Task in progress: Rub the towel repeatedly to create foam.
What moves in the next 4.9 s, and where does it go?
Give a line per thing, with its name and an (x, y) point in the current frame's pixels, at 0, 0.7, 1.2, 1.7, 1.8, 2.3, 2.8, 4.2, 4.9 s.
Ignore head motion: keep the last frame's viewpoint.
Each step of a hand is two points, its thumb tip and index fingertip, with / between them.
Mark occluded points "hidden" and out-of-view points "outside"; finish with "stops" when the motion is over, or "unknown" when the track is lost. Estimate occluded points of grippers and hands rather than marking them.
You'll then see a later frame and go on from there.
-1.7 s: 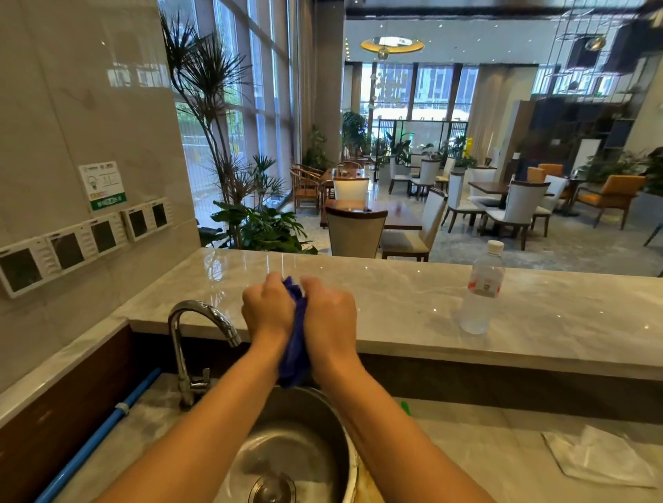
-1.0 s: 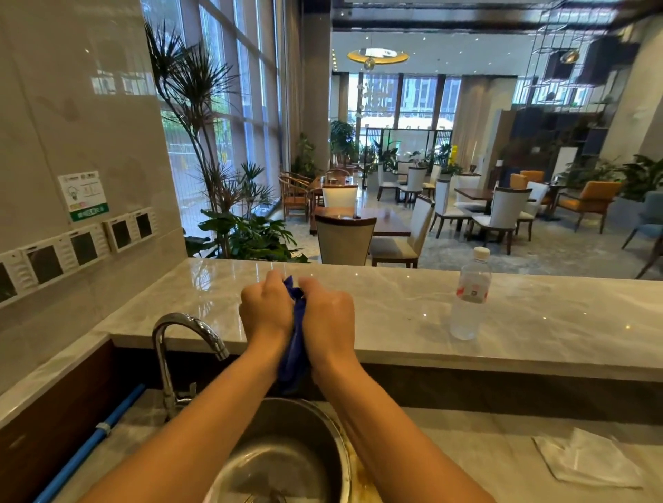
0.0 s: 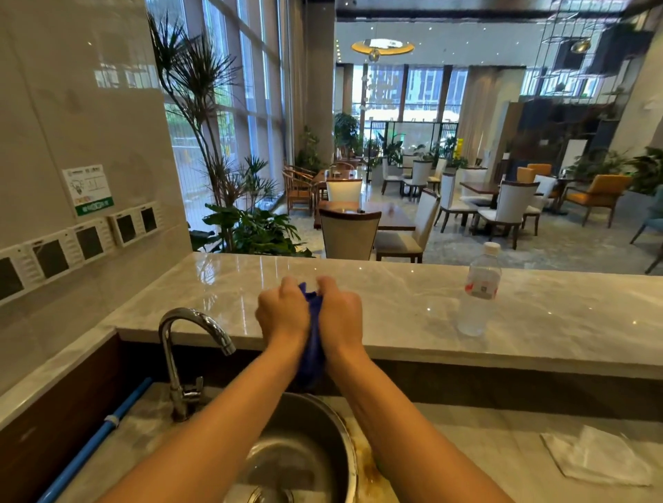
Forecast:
blue towel: (312, 336) (323, 365) (313, 365) (350, 362) (340, 362) (327, 361) (336, 360) (313, 335) (308, 355)
left hand: (288, 279)/(305, 299) (299, 310)/(310, 333) (301, 299)/(310, 323) (327, 307)/(341, 333) (325, 303)/(337, 330) (307, 300)/(322, 320) (319, 295)/(331, 328) (287, 279)/(301, 301) (286, 280)/(298, 308)
right hand: (318, 280)/(308, 306) (327, 312)/(325, 336) (326, 320)/(315, 346) (350, 302)/(345, 321) (345, 305)/(339, 325) (335, 305)/(327, 327) (340, 299)/(323, 320) (330, 287)/(318, 315) (323, 302)/(310, 323)

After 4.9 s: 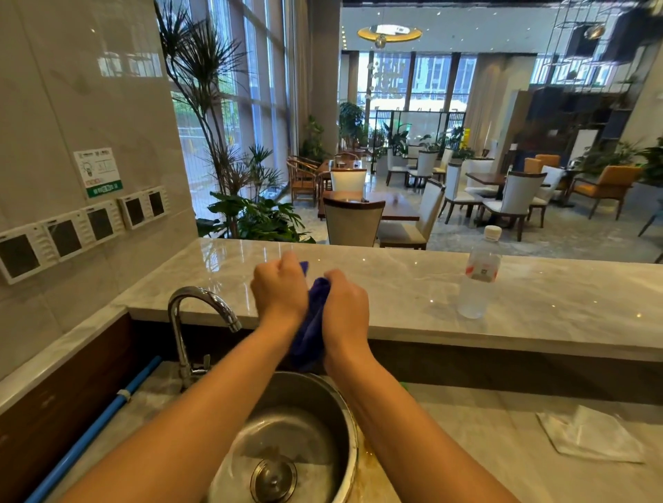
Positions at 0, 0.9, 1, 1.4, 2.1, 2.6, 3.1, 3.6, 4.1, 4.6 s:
blue towel: (311, 324) (349, 334) (326, 328) (324, 335) (323, 333) (353, 315) (334, 303) (360, 325) (326, 320) (362, 324)
left hand: (290, 254)/(302, 279) (334, 271)/(342, 305) (313, 260)/(320, 290) (310, 264)/(318, 297) (306, 275)/(321, 300) (335, 267)/(349, 298) (314, 238)/(329, 265) (342, 269)/(352, 308) (310, 254)/(323, 280) (342, 270)/(354, 304)
right hand: (325, 275)/(313, 293) (359, 259)/(348, 280) (340, 274)/(326, 301) (333, 276)/(324, 302) (337, 271)/(329, 305) (360, 252)/(352, 280) (358, 246)/(347, 278) (361, 260)/(354, 281) (339, 272)/(326, 287) (358, 256)/(350, 281)

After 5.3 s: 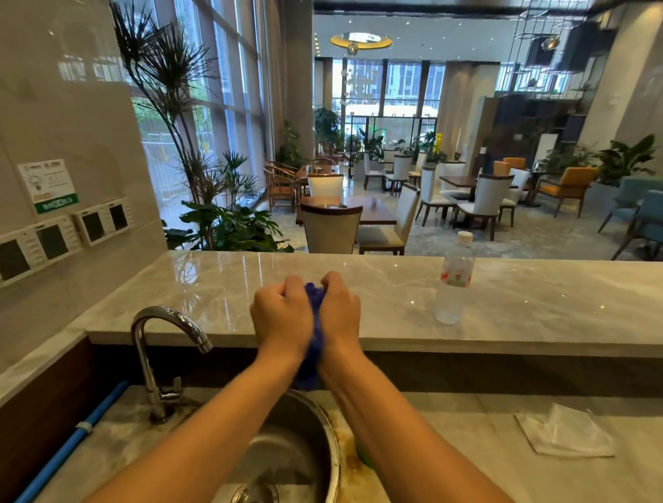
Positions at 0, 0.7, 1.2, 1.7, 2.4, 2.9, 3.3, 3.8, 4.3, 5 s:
blue towel: (314, 336) (280, 327) (306, 347) (280, 335) (296, 343) (324, 353) (296, 347) (309, 345) (285, 337) (270, 344)
left hand: (292, 276)/(305, 304) (265, 273)/(279, 289) (282, 283)/(301, 313) (264, 276)/(279, 291) (275, 284)/(291, 307) (299, 300)/(316, 332) (274, 289)/(291, 311) (282, 283)/(297, 315) (261, 267)/(280, 294) (251, 276)/(265, 301)
right hand: (321, 280)/(311, 295) (291, 284)/(280, 308) (308, 281)/(300, 308) (295, 283)/(287, 315) (308, 286)/(302, 314) (325, 287)/(321, 311) (305, 290)/(299, 315) (309, 278)/(303, 305) (294, 288)/(286, 314) (283, 280)/(278, 315)

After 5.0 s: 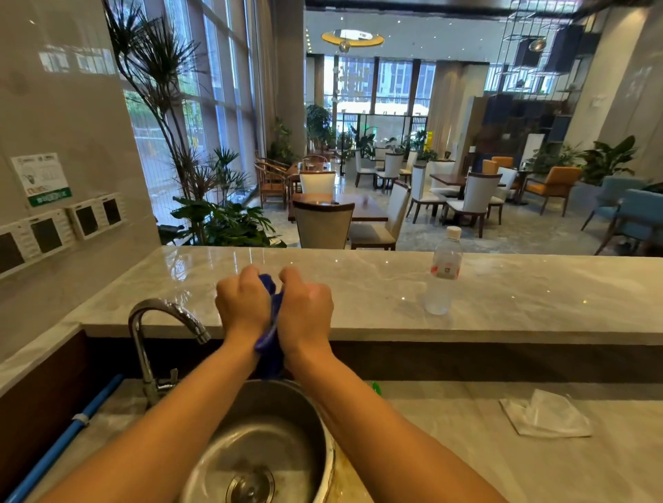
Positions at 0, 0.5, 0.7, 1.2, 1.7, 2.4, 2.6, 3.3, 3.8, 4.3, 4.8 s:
blue towel: (270, 331) (314, 314) (289, 322) (306, 310) (298, 309) (315, 288) (318, 289) (295, 296) (297, 308) (274, 313) (305, 326)
left hand: (251, 268)/(265, 290) (287, 275)/(305, 308) (264, 261)/(283, 287) (280, 262)/(295, 293) (267, 249)/(284, 281) (258, 247)/(279, 258) (309, 264)/(333, 283) (301, 277)/(302, 298) (277, 259)/(295, 269) (256, 270)/(271, 298) (280, 285)/(292, 328)
right hand: (282, 270)/(278, 303) (318, 262)/(312, 283) (302, 267)/(295, 296) (312, 258)/(303, 281) (306, 256)/(304, 278) (362, 238)/(356, 267) (340, 237)/(347, 266) (301, 267)/(297, 280) (289, 268)/(286, 289) (287, 280)/(278, 312) (294, 274)/(283, 288)

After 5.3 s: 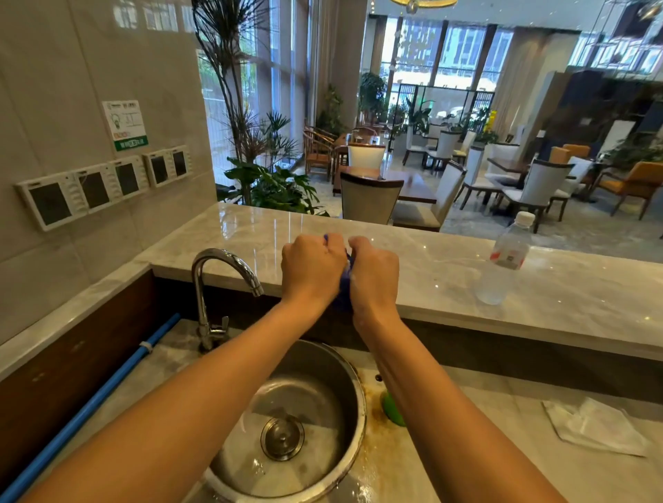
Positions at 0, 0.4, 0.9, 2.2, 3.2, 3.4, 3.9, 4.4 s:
blue towel: (345, 280) (343, 279) (370, 290) (355, 288) (342, 296) (374, 290) (353, 285) (345, 291)
left hand: (330, 231)/(337, 268) (331, 228)/(338, 263) (359, 241)/(361, 285) (341, 241)/(353, 271) (335, 248)/(345, 271) (357, 250)/(372, 284) (339, 243)/(349, 276) (334, 251)/(342, 286)
right hand: (355, 245)/(340, 249) (359, 241)/(338, 247) (372, 238)/(362, 260) (357, 239)/(347, 255) (354, 251)/(347, 281) (371, 247)/(363, 267) (359, 238)/(355, 260) (350, 243)/(343, 263)

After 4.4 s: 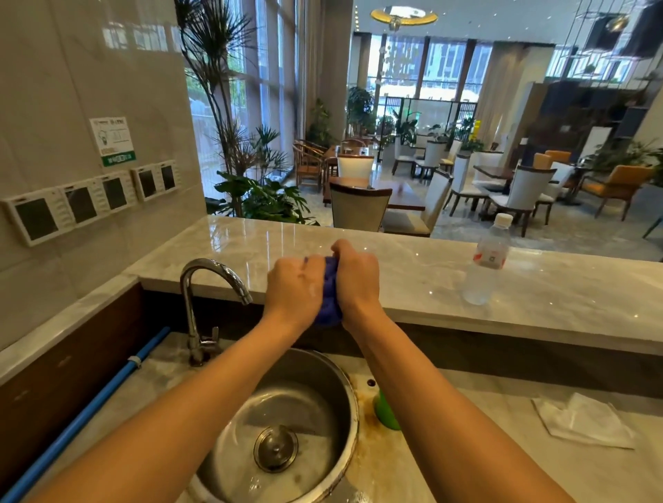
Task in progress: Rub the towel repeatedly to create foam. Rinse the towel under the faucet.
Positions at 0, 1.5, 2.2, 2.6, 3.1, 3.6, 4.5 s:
blue towel: (328, 292) (340, 314) (280, 406) (253, 403) (249, 365) (242, 349) (251, 348)
chrome faucet handle: (214, 337) (214, 337) (214, 337) (214, 337) (214, 337) (209, 332) (200, 332)
left hand: (316, 255)/(325, 287) (328, 274)/(331, 310) (275, 377)/(291, 392) (247, 411)/(243, 386) (228, 329)/(228, 326) (219, 324)/(224, 323) (226, 334)/(228, 334)
right hand: (332, 246)/(326, 265) (345, 271)/(336, 285) (275, 383)/(274, 385) (274, 383)/(275, 380) (247, 357)/(248, 360) (242, 346)/(249, 337) (251, 340)/(258, 337)

